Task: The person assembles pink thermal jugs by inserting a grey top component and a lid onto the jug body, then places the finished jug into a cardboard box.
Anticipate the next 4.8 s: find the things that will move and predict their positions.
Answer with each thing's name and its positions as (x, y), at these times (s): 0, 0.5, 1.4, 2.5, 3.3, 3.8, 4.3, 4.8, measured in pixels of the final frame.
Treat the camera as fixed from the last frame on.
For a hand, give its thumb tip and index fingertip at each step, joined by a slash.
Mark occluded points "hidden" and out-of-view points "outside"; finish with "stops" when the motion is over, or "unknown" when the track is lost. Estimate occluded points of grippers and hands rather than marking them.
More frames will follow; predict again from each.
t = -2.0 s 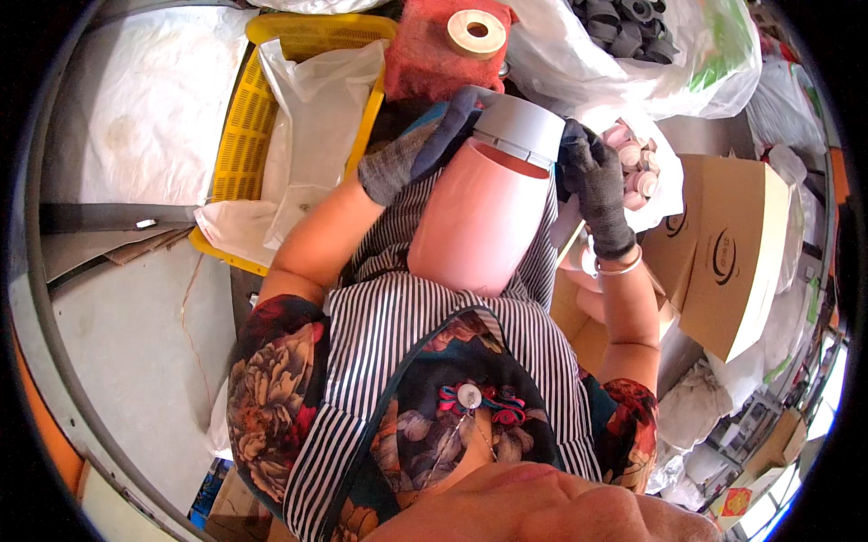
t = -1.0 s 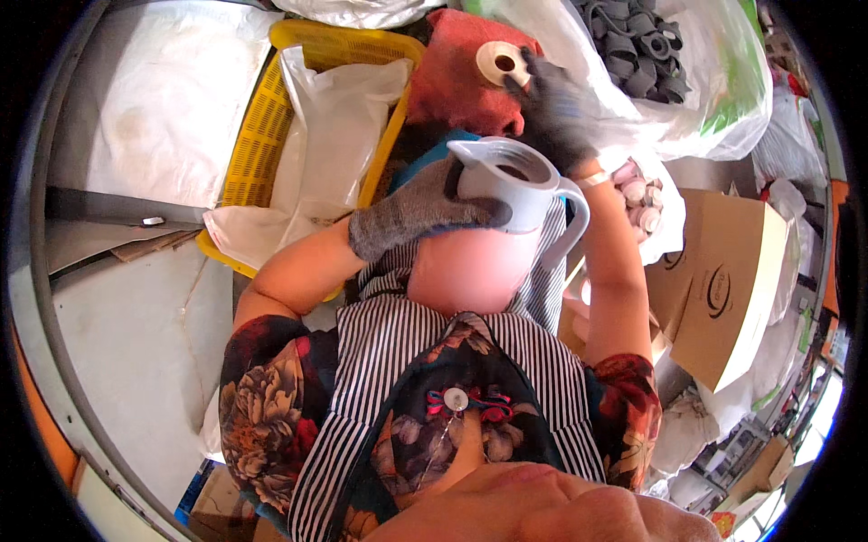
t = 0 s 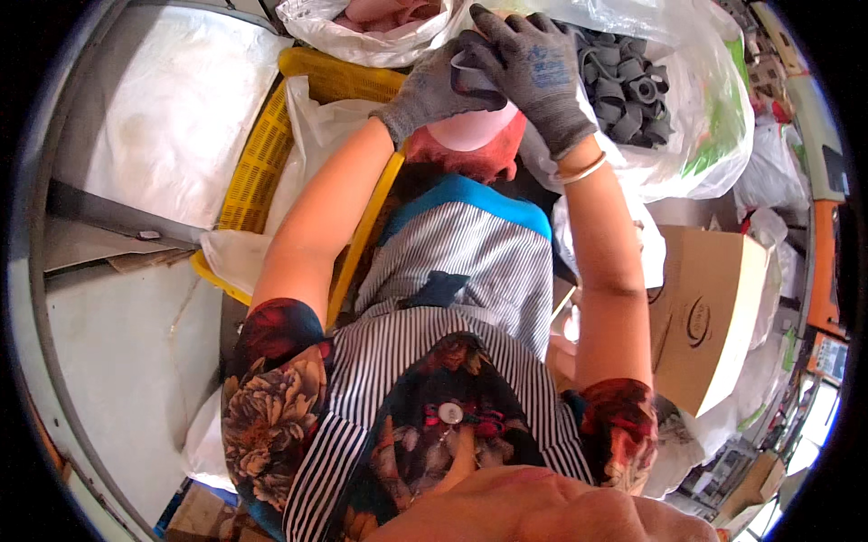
pink jug body: (469, 125) (464, 115) (536, 245) (530, 184) (492, 267) (479, 269) (595, 358) (509, 357)
grey jug top with handle: (475, 75) (494, 54) (529, 198) (575, 219) (546, 249) (556, 270) (635, 367) hidden
pink jug lid: hidden hidden hidden (634, 237) (591, 266) (600, 289) (648, 375) hidden
cream ring-shaped disc: (552, 142) (541, 135) (474, 96) stops
left hand: (489, 103)/(476, 38) (480, 74)/(481, 43) (477, 249)/(511, 255) (527, 271)/(531, 215) (514, 289)/(521, 236) (505, 246)/(527, 213) (598, 352)/(645, 306) (381, 147)/(380, 129)
right hand: (478, 43)/(486, 13) (525, 148)/(546, 120) (587, 242)/(595, 235) (612, 257)/(653, 220) (548, 310)/(587, 266) (570, 320)/(587, 290) (645, 366)/(673, 344) (526, 340)/(546, 338)

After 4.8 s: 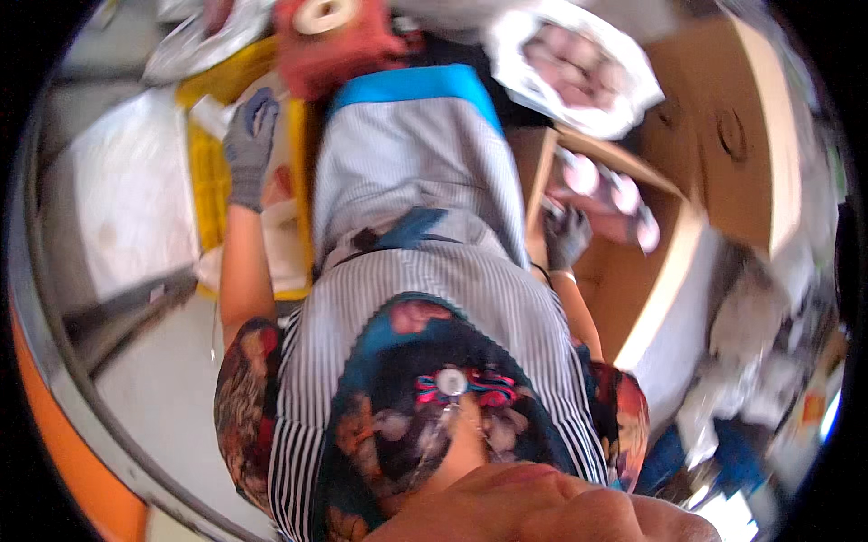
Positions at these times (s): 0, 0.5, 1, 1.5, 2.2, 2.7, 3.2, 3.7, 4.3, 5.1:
pink jug body: (278, 186) (278, 186) (206, 149) (338, 92) (336, 117) (346, 109) (325, 68) (290, 120) (290, 85) (283, 169)
left hand: (279, 104)/(271, 91) (285, 179)/(267, 170) (202, 175)/(198, 161) (259, 145)/(221, 123) (272, 34)/(297, 47) outside (293, 74)/(272, 40) (244, 108)/(289, 73) (237, 100)/(279, 75) (224, 141)/(263, 101)
right hand: (549, 216)/(570, 207) (597, 208)/(613, 191) (477, 113)/(469, 77) (379, 157)/(401, 21) (374, 163)/(377, 49) (378, 161)/(404, 46) (365, 122)/(410, 4) outside outside (501, 80)/(501, 61)

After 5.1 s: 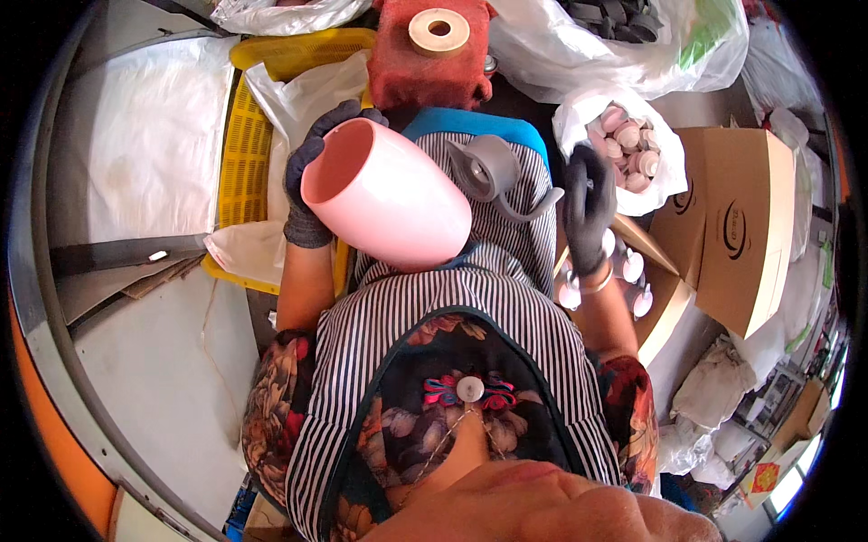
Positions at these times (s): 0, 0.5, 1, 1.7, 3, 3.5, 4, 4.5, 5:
cream ring-shaped disc: (439, 30) (439, 30) (439, 30) (439, 30) (439, 30) (422, 22) outside outside (484, 31)
pink jug body: (388, 194) (454, 215) (452, 214) (442, 222) (438, 233) (339, 121) (408, 47) (392, 40) (380, 36)
grey jug top with handle: (488, 168) (561, 115) (480, 113) (463, 127) (454, 150) (287, 56) outside outside (304, 90)
left hand: (309, 134)/(353, 106) (453, 134)/(487, 132) (422, 108)/(461, 106) (438, 150)/(460, 112) (441, 162)/(459, 135) (299, 122)/(271, 55) (429, 22)/outside (397, 9)/outside (350, 87)/(352, 64)
right hand: (571, 165)/(576, 148) (603, 162)/(611, 132) (552, 128)/(529, 127) (523, 126)/(512, 128) (507, 156)/(506, 145) (406, 45)/(403, 19) outside outside (479, 38)/(492, 8)

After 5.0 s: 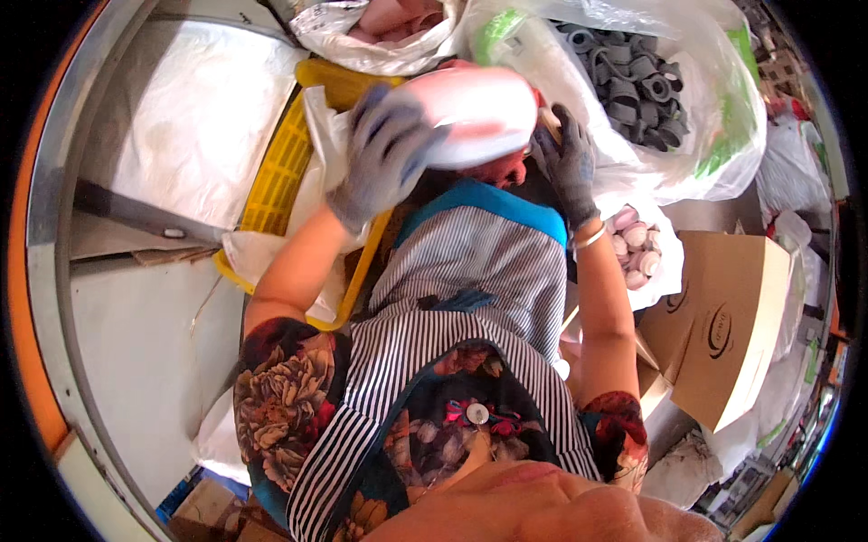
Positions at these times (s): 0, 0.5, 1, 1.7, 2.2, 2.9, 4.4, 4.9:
cream ring-shaped disc: (548, 125) (468, 84) stops
pink jug body: (475, 111) (489, 180) (482, 226) (457, 212) (486, 251) (465, 234) (565, 347) (567, 348)
grey jug top with handle: (393, 135) (388, 174) (470, 171) (494, 170) (535, 227) (535, 229) (579, 351) (567, 343)
pink jug lid: hidden hidden hidden hidden (576, 252) hidden hidden (577, 365)
assembled pink jug with lid: (617, 382) (617, 382) (617, 382) (617, 382) (617, 382) (617, 382) (617, 382) (621, 354)
left hand: (433, 147)/(446, 128) (422, 250)/(428, 268) (431, 239)/(468, 235) (442, 215)/(421, 182) (501, 238)/(500, 203) (513, 252)/(521, 216) (484, 173)/(494, 155) (482, 172)/(492, 157)
right hand: (541, 129)/(559, 105) (564, 200)/(574, 181) (596, 244)/(604, 232) (637, 223)/(649, 211) (549, 299)/(564, 206) (550, 250)/(549, 215) (583, 349)/(597, 349) (612, 352)/(632, 362)

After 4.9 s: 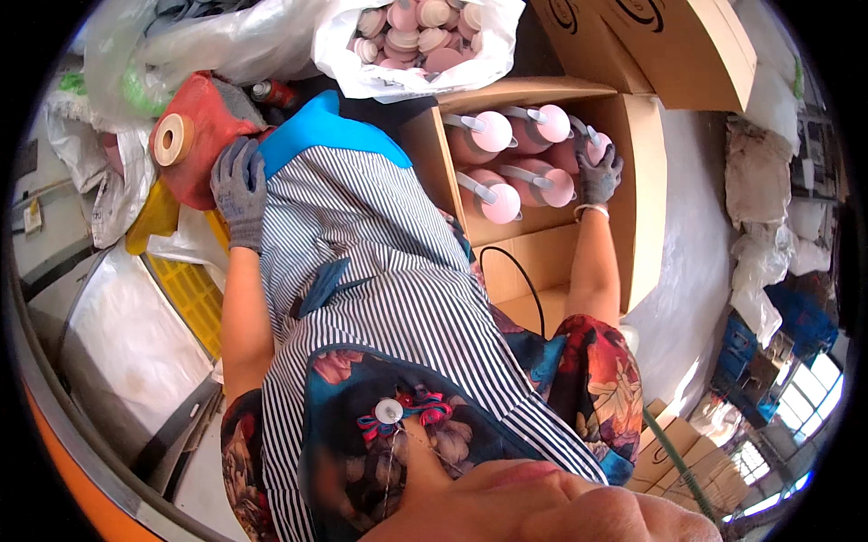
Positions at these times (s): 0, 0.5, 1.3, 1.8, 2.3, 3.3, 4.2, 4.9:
assembled pink jug with lid: (589, 146) (581, 122) (572, 152) stops
left hand: (260, 158)/(251, 141) (254, 160)/(245, 143) (265, 143)/(250, 127) (270, 137)/(253, 122) (269, 138)/(254, 125) (280, 134)/(262, 121) (179, 281)/(182, 275) (210, 308)/(214, 300)
right hand: (579, 150)/(610, 143) (571, 127)/(605, 107) (284, 175)/(252, 162) (236, 139)/(217, 111) (232, 141)/(214, 116) (239, 134)/(226, 116) stops

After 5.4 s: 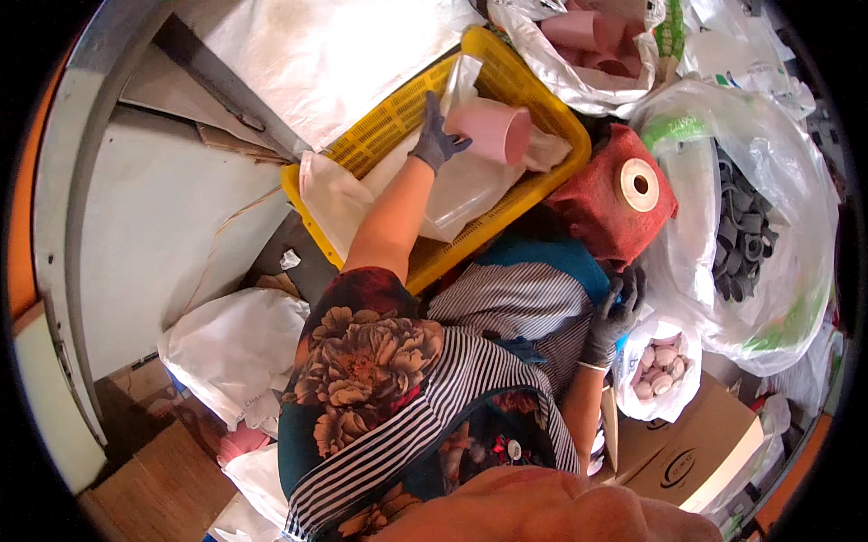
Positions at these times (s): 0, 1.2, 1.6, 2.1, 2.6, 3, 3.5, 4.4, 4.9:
pink jug body: (488, 130) (623, 316) (623, 329) (616, 326) (619, 329) (614, 322) (597, 335) (591, 303) (597, 294)
left hand: (440, 97)/(442, 103) (541, 317)/(581, 312) (591, 368)/(624, 354) (593, 369)/(599, 349) (589, 362)/(608, 342) (592, 362)/(607, 340) (668, 55)/(671, 34) (605, 243)/(614, 237) (605, 231)/(609, 228)
right hand: (618, 283)/(632, 269) (641, 373)/(674, 284) (566, 350)/(647, 325) (563, 358)/(640, 323) (568, 366)/(643, 327) (557, 345)/(634, 317) (567, 374)/(640, 335) (725, 252)/(723, 241) (681, 232)/(691, 227)

